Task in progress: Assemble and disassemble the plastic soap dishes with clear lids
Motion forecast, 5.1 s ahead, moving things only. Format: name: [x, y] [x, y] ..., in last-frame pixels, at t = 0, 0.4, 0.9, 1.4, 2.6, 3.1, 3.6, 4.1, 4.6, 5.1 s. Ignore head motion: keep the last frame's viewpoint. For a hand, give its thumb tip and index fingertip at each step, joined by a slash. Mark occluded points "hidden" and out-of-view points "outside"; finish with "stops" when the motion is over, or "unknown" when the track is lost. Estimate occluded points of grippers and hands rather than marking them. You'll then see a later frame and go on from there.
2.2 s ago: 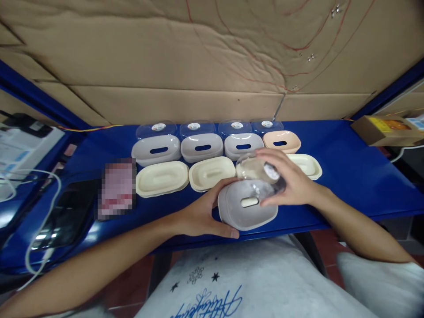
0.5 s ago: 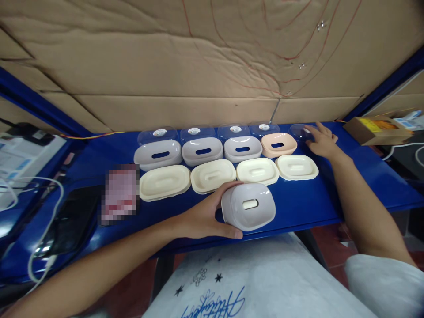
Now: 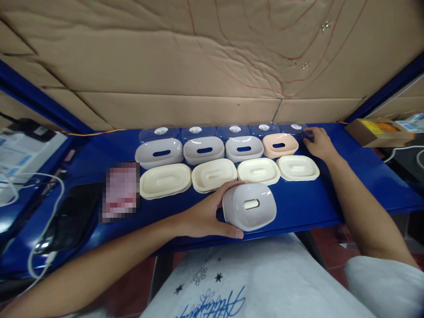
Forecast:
gray slotted soap tray: [250, 206] [248, 205] [241, 193] [242, 189] [323, 136] [320, 148] [316, 146] [313, 144] [305, 145] [305, 145]
cream soap dish base: [251, 205] [251, 205] [247, 195] [249, 192] [251, 210] [252, 213] [253, 216] [253, 216] [252, 215] [249, 208]
left hand: [243, 242]/[246, 183] [241, 241]/[245, 183] [242, 225]/[241, 175] [243, 217]/[241, 176] [239, 206]/[243, 188] [240, 205]/[245, 191] [241, 204]/[245, 194] [240, 207]/[244, 195] [239, 205]/[243, 195] [239, 203]/[236, 193]
right hand: [305, 139]/[304, 131] [294, 139]/[289, 129] [258, 225]/[244, 179] [261, 217]/[244, 178] [325, 139]/[335, 127] [319, 156]/[326, 136] unknown

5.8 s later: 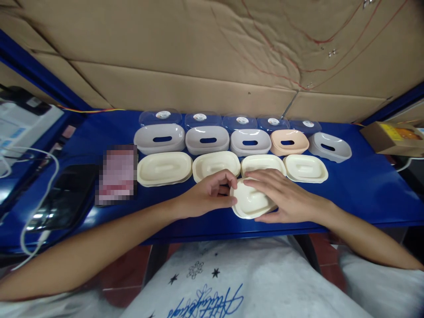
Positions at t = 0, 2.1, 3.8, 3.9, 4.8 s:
cream soap dish base: [253, 200] [352, 159] hidden [345, 174] [350, 176]
left hand: [240, 202]/[233, 190] [241, 205]/[243, 202] [241, 207]/[243, 203] [241, 207]/[243, 203] [242, 214]/[247, 211]
right hand: [257, 217]/[242, 182] [339, 163]/[345, 153] unknown

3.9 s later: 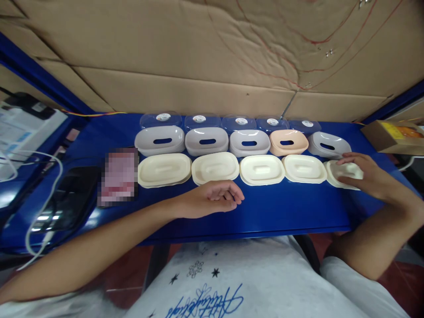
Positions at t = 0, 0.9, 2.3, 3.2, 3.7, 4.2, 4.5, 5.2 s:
gray slotted soap tray: [160, 140] [160, 140] [160, 140] [160, 140] [165, 143] [161, 146] [164, 167] [169, 173]
left hand: [240, 207]/[242, 204] [240, 214]/[246, 211] [163, 129]/[162, 115] [166, 133]/[164, 115] [174, 154]/[177, 131] [168, 162]/[170, 130] [169, 183]/[180, 151] unknown
right hand: [336, 172]/[338, 164] [330, 158]/[325, 153] [234, 213]/[228, 214] stops

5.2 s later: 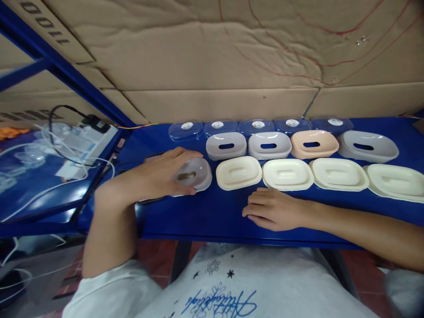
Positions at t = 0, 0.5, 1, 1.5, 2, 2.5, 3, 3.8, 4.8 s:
clear soap dish lid: [186, 130] [186, 130] [186, 130] [186, 130] [186, 129] [186, 139] [186, 144] [190, 170] [190, 157]
gray slotted soap tray: [192, 175] [194, 178] [193, 176] [191, 174] [191, 174] [191, 174] [191, 174] [191, 183] [190, 165]
cream soap dish base: [192, 188] [192, 188] [192, 188] [192, 188] [192, 188] [192, 188] [192, 188] [189, 185] [188, 166]

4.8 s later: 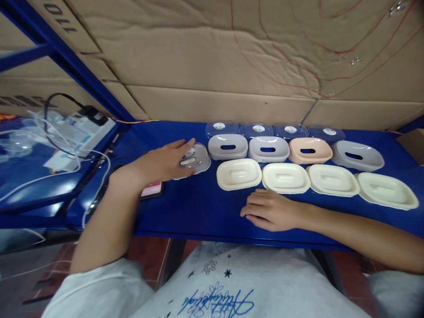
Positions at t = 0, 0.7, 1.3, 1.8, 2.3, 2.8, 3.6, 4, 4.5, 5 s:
clear soap dish lid: [191, 155] [185, 122] stops
gray slotted soap tray: [190, 163] [186, 128] stops
cream soap dish base: [189, 163] [187, 129] stops
gray slotted soap tray: [228, 148] [228, 148] [228, 148] [226, 148] [219, 151] [223, 165] [226, 179] [226, 181] stops
cream soap dish base: [239, 174] [239, 174] [236, 173] [226, 182] stops
left hand: [194, 169]/[197, 144] [195, 147]/[194, 134] [226, 186]/[227, 183] [218, 160]/[221, 154] [217, 162]/[219, 141] [221, 179]/[223, 146] [223, 196]/[229, 165] [223, 199]/[230, 167] [222, 203]/[232, 169] [222, 156]/[223, 135]

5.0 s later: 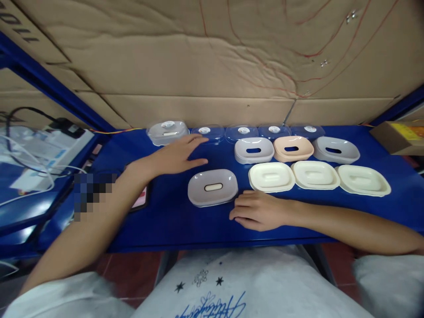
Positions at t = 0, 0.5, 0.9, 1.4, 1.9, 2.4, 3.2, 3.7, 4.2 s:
clear soap dish lid: [207, 133] [208, 143] [198, 154] [215, 178] [216, 183] [217, 185] [203, 142] [206, 131] [206, 131]
gray slotted soap tray: [213, 187] [213, 187] [213, 187] [215, 189] [216, 189] [218, 190] [204, 148] [206, 136] [206, 136]
cream soap dish base: [213, 187] [213, 187] [213, 187] [215, 188] [216, 189] [218, 189] [205, 149] [207, 137] [207, 137]
left hand: [208, 161]/[209, 140] [211, 154]/[208, 141] [201, 166]/[195, 148] [215, 196]/[217, 167] [216, 203]/[222, 169] [215, 205]/[225, 169] [209, 166]/[212, 159] [211, 171]/[213, 158] [225, 189]/[237, 178]

